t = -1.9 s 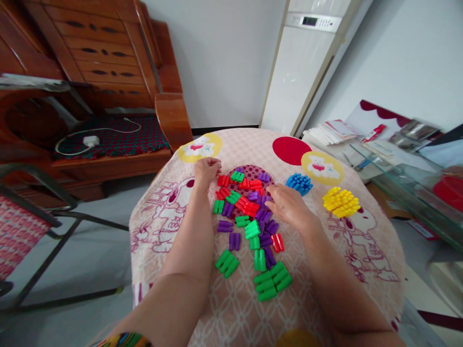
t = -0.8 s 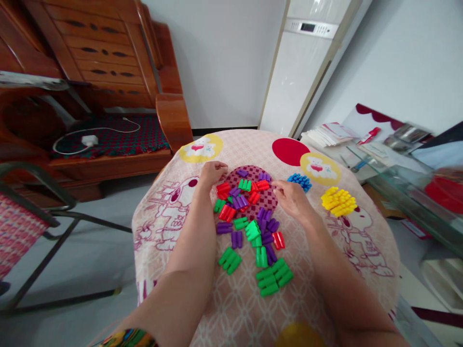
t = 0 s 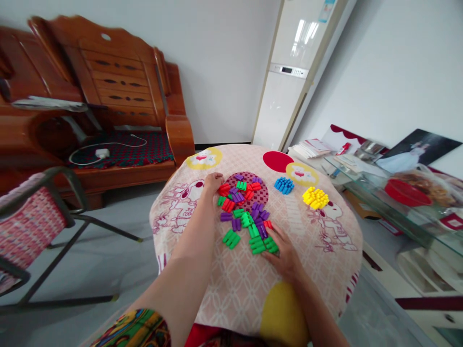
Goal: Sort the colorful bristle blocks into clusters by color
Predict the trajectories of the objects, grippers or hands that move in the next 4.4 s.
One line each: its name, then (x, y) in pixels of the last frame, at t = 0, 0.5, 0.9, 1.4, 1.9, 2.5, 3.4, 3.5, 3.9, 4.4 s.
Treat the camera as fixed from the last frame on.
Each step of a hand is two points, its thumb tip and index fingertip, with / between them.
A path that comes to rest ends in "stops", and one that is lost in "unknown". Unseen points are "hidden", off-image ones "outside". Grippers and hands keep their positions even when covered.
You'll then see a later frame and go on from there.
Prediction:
green bristle block: (271, 246) (266, 235) (263, 228) (270, 224) (289, 219) (335, 218) (339, 222) stops
red bristle block: (228, 205) (228, 205) (228, 205) (222, 203) (222, 204) (222, 203) (302, 226) (296, 227) hidden hidden
red bristle block: (268, 226) (263, 220) (260, 216) stops
left hand: (221, 181)/(223, 177) (218, 192)/(221, 188) (225, 198)/(227, 195) (229, 203)/(230, 201) (229, 203)/(230, 201) (230, 203)/(229, 200) (295, 226)/(297, 225) (291, 225)/(293, 224) (242, 201)/(239, 198) (245, 213)/(247, 205)
right hand: (262, 251)/(265, 226) (255, 226)/(253, 211) (266, 224)/(262, 215) (268, 226)/(267, 220) (293, 221)/(290, 218) (338, 219)/(337, 219) (346, 210)/(342, 216) (340, 211)/(336, 218) (311, 216)/(307, 220) (301, 220)/(298, 224)

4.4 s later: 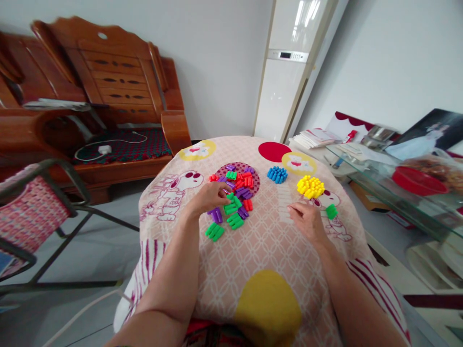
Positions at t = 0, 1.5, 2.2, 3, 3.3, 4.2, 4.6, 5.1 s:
green bristle block: (232, 200) (327, 211) hidden hidden hidden hidden hidden hidden
green bristle block: (215, 231) (215, 231) (215, 231) (217, 232) (232, 225) (286, 208) (321, 204) (323, 210)
left hand: (230, 202)/(234, 194) (227, 189)/(229, 188) (227, 197)/(231, 197) (220, 227)/(219, 222) (229, 229)/(238, 216) (283, 213)/(288, 206) (279, 213)/(286, 206) (273, 204)/(279, 198)
right hand: (290, 209)/(287, 214) (328, 202)/(331, 205) (316, 201)/(314, 204) (315, 202)/(313, 204) (309, 203)/(307, 204) (287, 213)/(287, 217) (321, 206)/(319, 208) (324, 208)/(325, 209)

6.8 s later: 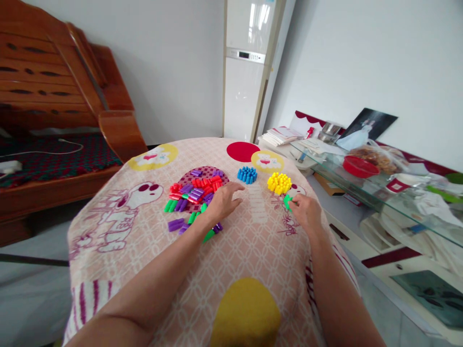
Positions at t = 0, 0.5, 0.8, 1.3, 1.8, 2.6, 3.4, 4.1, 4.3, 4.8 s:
green bristle block: (171, 205) (171, 205) (177, 207) (245, 209) (254, 208) (292, 198) (293, 201) hidden hidden hidden
green bristle block: hidden hidden hidden hidden (192, 193) hidden (192, 190) (209, 183) (217, 180) (251, 206)
left hand: (241, 200)/(246, 191) (181, 195)/(179, 194) (180, 204)/(180, 202) (247, 209)/(246, 205) (255, 210)/(252, 205) (204, 189)/(207, 187) (186, 195)/(195, 188) (206, 183)/(207, 183) (216, 183)/(216, 184) (253, 201)/(247, 203)
right hand: (291, 202)/(292, 204) (290, 198)/(292, 202) (287, 198)/(288, 203) (257, 214)/(257, 205) (256, 213)/(249, 209) (297, 193)/(290, 192) (301, 193)/(294, 184) (269, 203)/(262, 197) (264, 205)/(258, 199) (257, 210)/(251, 207)

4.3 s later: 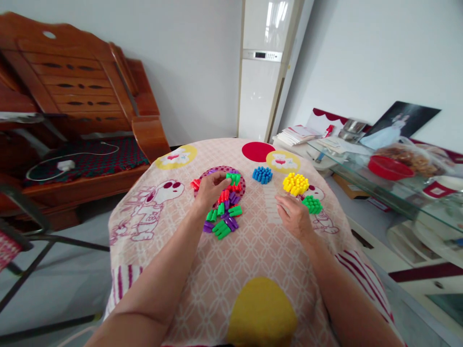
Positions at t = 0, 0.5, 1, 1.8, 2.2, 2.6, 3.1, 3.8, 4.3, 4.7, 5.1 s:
green bristle block: (234, 178) (267, 206) (317, 209) (315, 211) (308, 208) hidden hidden hidden hidden hidden hidden
green bristle block: (235, 211) (235, 211) (235, 211) (235, 211) (235, 211) (260, 212) (266, 214) (304, 202) (306, 203) hidden hidden
green bristle block: (221, 208) (221, 208) (221, 208) (221, 208) (221, 208) (221, 208) (221, 208) (221, 209) (222, 209) (236, 202) (264, 218)
left hand: (233, 181)/(231, 183) (268, 201)/(262, 202) (247, 188)/(244, 188) (227, 186)/(227, 184) (233, 213)/(237, 210) (257, 217)/(260, 212) (264, 211)/(268, 210) (253, 203)/(257, 200) (215, 212)/(213, 213) (234, 208)/(232, 204) (261, 223)/(263, 216)
right hand: (279, 205)/(273, 199) (272, 210)/(266, 207) (322, 212)/(318, 211) (320, 213)/(318, 211) (308, 204)/(306, 204) (269, 216)/(265, 209) (266, 217)/(264, 217) (303, 205)/(303, 206) (301, 200)/(303, 200) (282, 206)/(281, 208) (265, 214)/(265, 217)

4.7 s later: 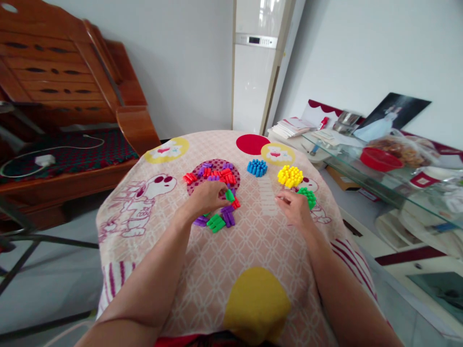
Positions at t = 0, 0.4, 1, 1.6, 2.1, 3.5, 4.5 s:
green bristle block: (230, 196) (258, 211) (265, 208) (294, 200) (295, 199) hidden hidden
green bristle block: (207, 208) (207, 208) (207, 208) (207, 208) (206, 210) (300, 200) hidden
left hand: (228, 202)/(226, 198) (255, 216)/(258, 208) (260, 212)/(269, 204) (254, 207)/(262, 200) (221, 197)/(221, 197) (245, 195)/(246, 193) (224, 215)/(226, 212)
right hand: (277, 199)/(275, 200) (259, 207)/(260, 209) (268, 205)/(269, 205) (296, 185)/(298, 184) (296, 185)/(300, 186) (302, 204)/(301, 204) (246, 226)/(246, 221)

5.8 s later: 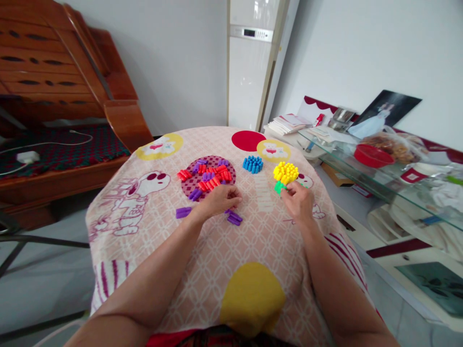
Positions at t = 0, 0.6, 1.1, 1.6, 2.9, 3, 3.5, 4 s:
red bristle block: hidden hidden hidden hidden (222, 172) (223, 171) (227, 174) (248, 181)
left hand: (242, 201)/(239, 203) (238, 199)/(237, 202) (238, 199)/(237, 202) (237, 197)/(237, 200) (219, 177)/(223, 173) (222, 175)/(223, 171) (225, 178)/(228, 172) (251, 187)/(253, 181)
right hand: (281, 190)/(283, 193) (293, 190)/(292, 192) (281, 193)/(276, 192) (275, 189)/(271, 191) (250, 187)/(248, 187) (252, 186)/(250, 186) (254, 184)/(250, 183) (257, 182)/(255, 182)

